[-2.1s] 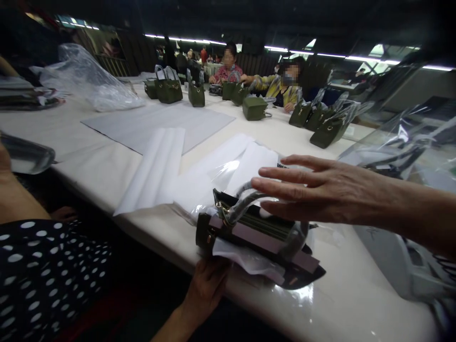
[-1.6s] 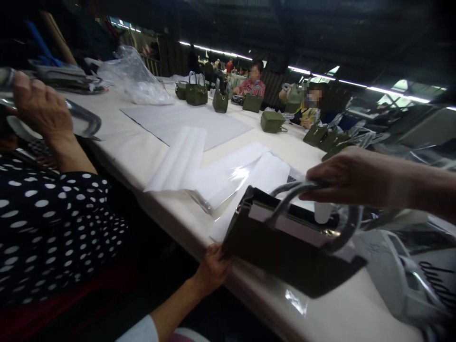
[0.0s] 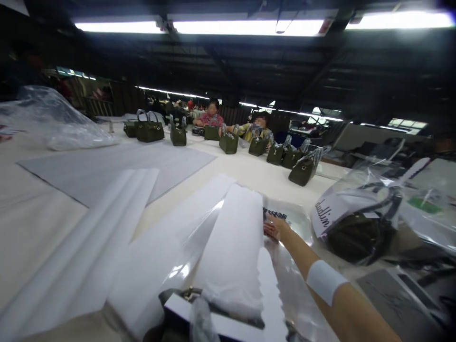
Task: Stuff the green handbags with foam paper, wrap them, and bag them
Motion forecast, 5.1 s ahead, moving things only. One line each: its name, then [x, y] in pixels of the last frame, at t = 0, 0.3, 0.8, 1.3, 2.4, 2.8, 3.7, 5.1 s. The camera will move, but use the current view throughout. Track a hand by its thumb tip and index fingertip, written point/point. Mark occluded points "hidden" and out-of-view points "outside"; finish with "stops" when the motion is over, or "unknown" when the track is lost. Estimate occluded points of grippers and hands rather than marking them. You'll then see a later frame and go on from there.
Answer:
green handbag: [221, 325] [221, 325] [221, 325] [221, 325] outside outside outside [219, 316]
white foam wrapping strip: [234, 245] [238, 234] [243, 216] [233, 220] [236, 273] [231, 282] outside hidden
right hand: [265, 212]/[263, 216] [260, 191]/[258, 191] [256, 210]/[242, 209] [247, 252]/[242, 207] [266, 295]/[245, 311] [271, 303]/[246, 314] outside outside

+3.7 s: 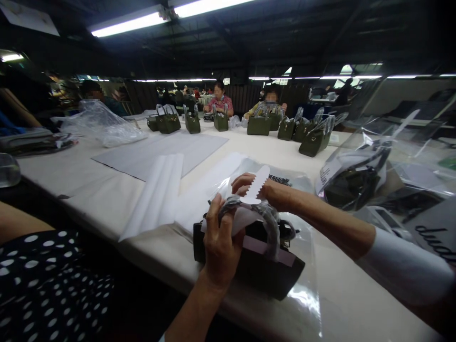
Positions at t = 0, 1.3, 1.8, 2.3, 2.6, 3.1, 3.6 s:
green handbag: [253, 258] [240, 245] [243, 243] [249, 234] [295, 296] [283, 268] [278, 279]
white foam wrapping strip: [241, 217] [257, 312] [245, 295] [294, 196] stops
left hand: [244, 222]/[237, 208] outside outside [225, 267]/[227, 270] outside [276, 317]/[272, 316] [269, 211]/[265, 214]
right hand: [240, 206]/[235, 206] [266, 235]/[273, 231] [264, 230]/[271, 225] [266, 203]/[269, 201] [289, 240]/[291, 243] [271, 336]/[258, 257] [270, 326]/[254, 269]

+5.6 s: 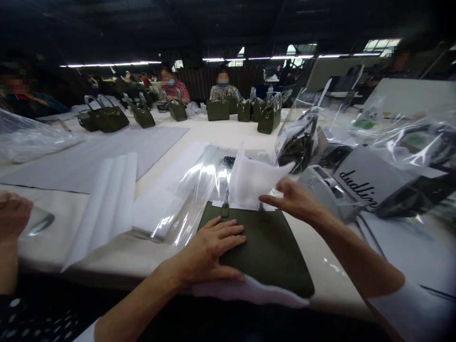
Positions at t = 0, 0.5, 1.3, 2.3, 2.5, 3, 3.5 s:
green handbag: [255, 249] [259, 260] [251, 240] [253, 249] [251, 234] [255, 241] [255, 241]
white foam wrapping strip: hidden [268, 174] [262, 177] [264, 177] [274, 218] [265, 232] [268, 230]
left hand: [241, 284]/[247, 242] [276, 216]/[286, 196] [249, 274]/[245, 279] [296, 215]/[293, 219] [295, 267]/[297, 265] [275, 271]/[284, 262] [276, 275]/[286, 269]

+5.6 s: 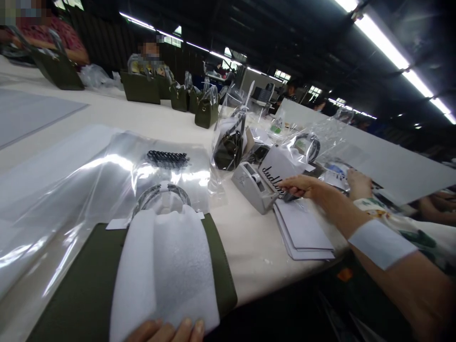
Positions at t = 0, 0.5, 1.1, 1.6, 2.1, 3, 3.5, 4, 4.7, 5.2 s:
green handbag: hidden [144, 294] [136, 304] [141, 303] [145, 301] [139, 312] [150, 292] [127, 328] [138, 317] [144, 300]
white foam wrapping strip: hidden [171, 273] [163, 278] [165, 276] [170, 264] [162, 265] [178, 246] [158, 261] [135, 286] [143, 289]
piece of clear tape: [278, 191] [275, 209] outside outside [210, 332] hidden hidden hidden hidden hidden
right hand: [277, 186]/[282, 188] [273, 209]/[280, 212] outside outside/[221, 335] [207, 335]/[223, 338] [152, 302]/[155, 312] [168, 280]/[168, 247] [155, 302]/[154, 269] outside outside

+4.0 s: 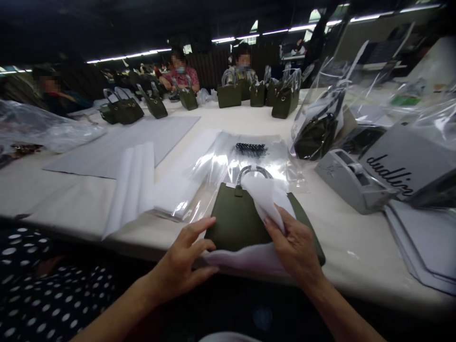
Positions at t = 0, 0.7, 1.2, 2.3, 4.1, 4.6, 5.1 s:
green handbag: [253, 226] [260, 221] [259, 218] [262, 217] hidden hidden [262, 214]
white foam wrapping strip: [267, 199] [258, 206] [259, 212] [257, 213] hidden hidden [262, 216]
piece of clear tape: hidden hidden hidden hidden [391, 176] [398, 185] [393, 205]
left hand: [211, 258]/[213, 247] [234, 241]/[228, 243] [228, 232]/[228, 239] [241, 253]/[245, 240] unknown
right hand: [267, 220]/[263, 205] [250, 229]/[226, 212] [245, 251]/[226, 234] [267, 258]/[262, 234] [393, 167]/[392, 171] [400, 181]/[408, 186] [391, 204]/[399, 213]

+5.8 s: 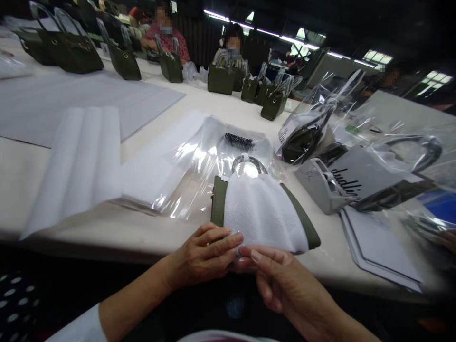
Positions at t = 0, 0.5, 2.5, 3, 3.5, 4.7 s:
green handbag: [260, 211] [260, 215] hidden hidden [336, 217] [336, 217]
white foam wrapping strip: [260, 211] [261, 215] hidden hidden [334, 228] [334, 228]
piece of clear tape: [239, 251] [245, 260] hidden hidden hidden hidden
clear plastic bag with black print: [228, 161] [228, 161] [228, 161] [228, 161] [230, 182] [226, 186]
right hand: [252, 250]/[240, 256] [262, 262]/[258, 264] unknown

